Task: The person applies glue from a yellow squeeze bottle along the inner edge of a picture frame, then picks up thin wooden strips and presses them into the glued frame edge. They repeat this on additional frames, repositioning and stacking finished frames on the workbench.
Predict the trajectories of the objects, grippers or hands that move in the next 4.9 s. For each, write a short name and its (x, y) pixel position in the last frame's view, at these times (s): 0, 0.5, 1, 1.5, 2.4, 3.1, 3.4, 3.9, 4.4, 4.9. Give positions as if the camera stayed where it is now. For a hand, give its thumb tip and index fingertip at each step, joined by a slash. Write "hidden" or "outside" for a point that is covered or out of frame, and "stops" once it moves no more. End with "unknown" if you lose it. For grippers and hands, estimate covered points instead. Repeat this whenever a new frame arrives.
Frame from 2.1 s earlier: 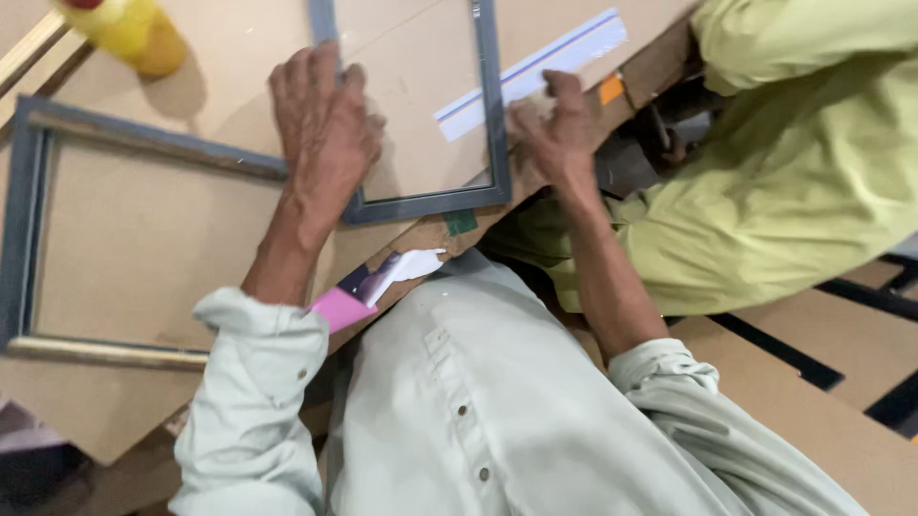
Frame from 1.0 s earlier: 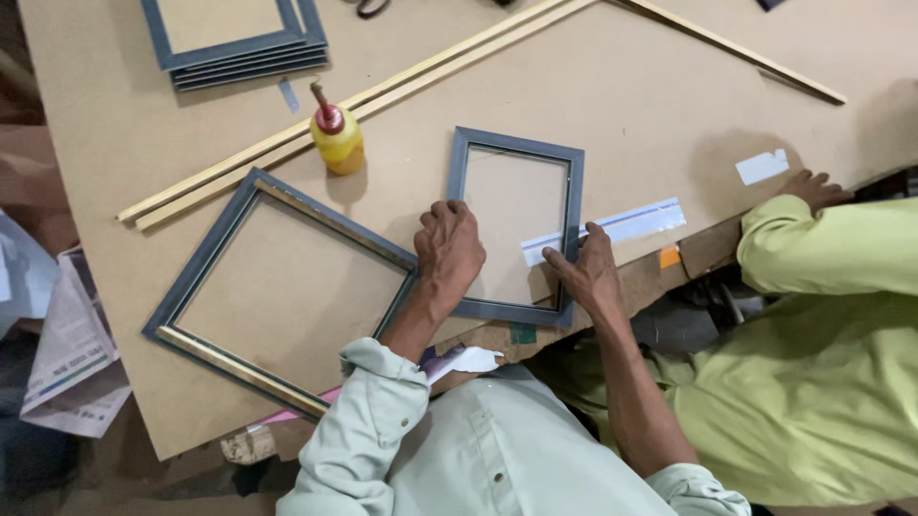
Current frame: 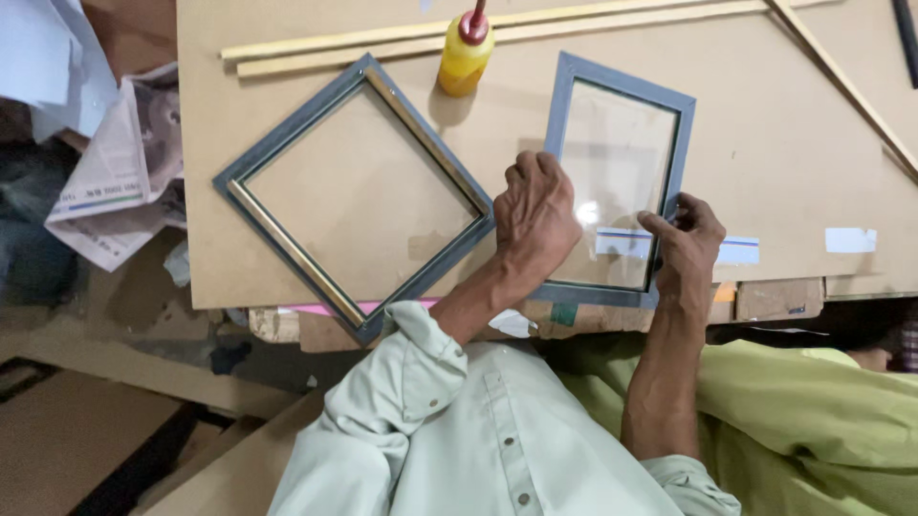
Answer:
small grey picture frame with glass: (611, 181) (609, 191) (570, 215) (601, 187) (597, 177) (585, 185) stops
larger grey frame with wooden strips: (359, 198) (359, 198) (359, 198) (359, 198) (359, 198) (363, 196) (355, 208) (480, 266) (564, 186) (566, 178)
left hand: (555, 201)/(544, 171) (546, 232)/(526, 196) (546, 264)/(509, 218) (570, 211)/(536, 176) (579, 221)/(559, 189) (324, 265)/(281, 242) (298, 251)/(257, 229) (398, 294)/(378, 239) (513, 159)/(482, 121) (399, 172)/(388, 149)
right hand: (642, 217)/(671, 196) (642, 222)/(675, 195) (623, 235)/(654, 207) (640, 211)/(662, 202) (641, 199)/(661, 181) (429, 137)/(451, 120) (423, 175)/(447, 174) (548, 279)/(586, 265) (625, 218)/(643, 218) (695, 185)/(716, 161)

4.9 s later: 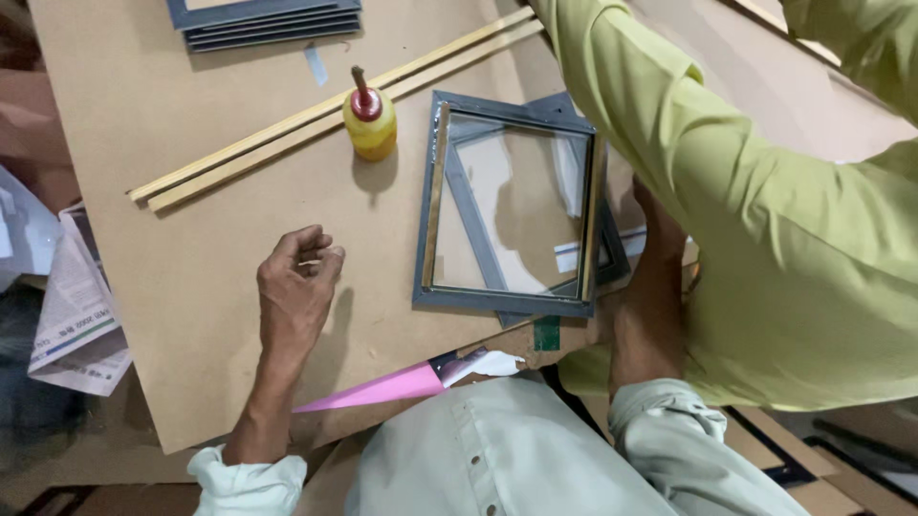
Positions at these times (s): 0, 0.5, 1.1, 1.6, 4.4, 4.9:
grey rectangular picture frame: (255, 4) (255, 4) outside (208, 245) (327, 294) (290, 297)
tan backing board: outside outside outside (196, 251) hidden hidden
clear glass pane: hidden hidden hidden hidden (311, 298) (271, 305)
left hand: (339, 251)/(323, 229) (210, 40)/(177, 37) outside (176, 338)/(165, 317) (263, 395)/(258, 362) (241, 398)/(242, 363)
right hand: (647, 158)/(662, 129) (634, 154)/(644, 126) (520, 392)/(546, 347) (318, 258)/(349, 214) (219, 149)/(221, 112) (247, 400)/(311, 316)

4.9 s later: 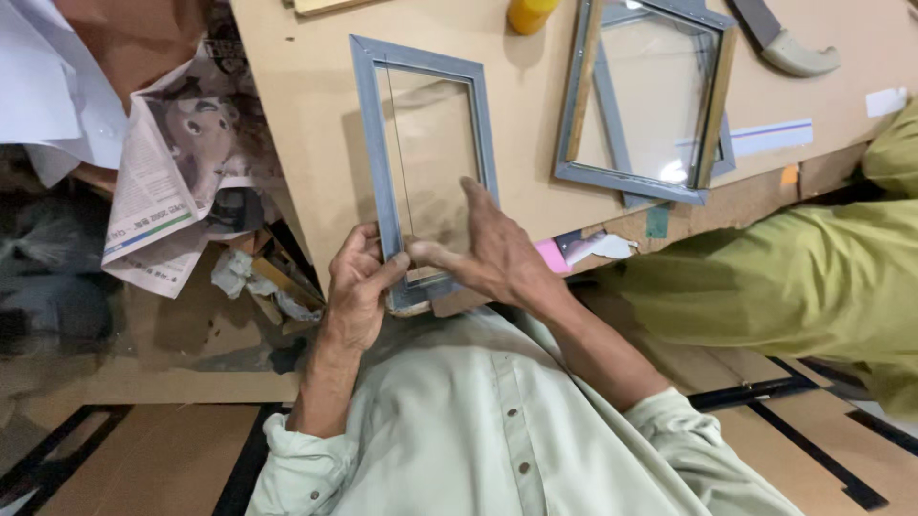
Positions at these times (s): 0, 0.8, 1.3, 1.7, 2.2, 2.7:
grey rectangular picture frame: (427, 172) (420, 168) (420, 168) (420, 168) (419, 166) (420, 193)
yellow glue bottle with red nozzle: (531, 13) (531, 13) outside (605, 4) (573, 64) (453, 71)
clear glass pane: (438, 165) (468, 191) hidden hidden hidden hidden
left hand: (403, 256)/(395, 227) (413, 188)/(367, 147) unknown
right hand: (421, 251)/(470, 181) (565, 176)/(552, 155) (516, 32)/outside (597, 47)/(617, 3) (586, 86)/(614, 37) (444, 96)/(465, 46)

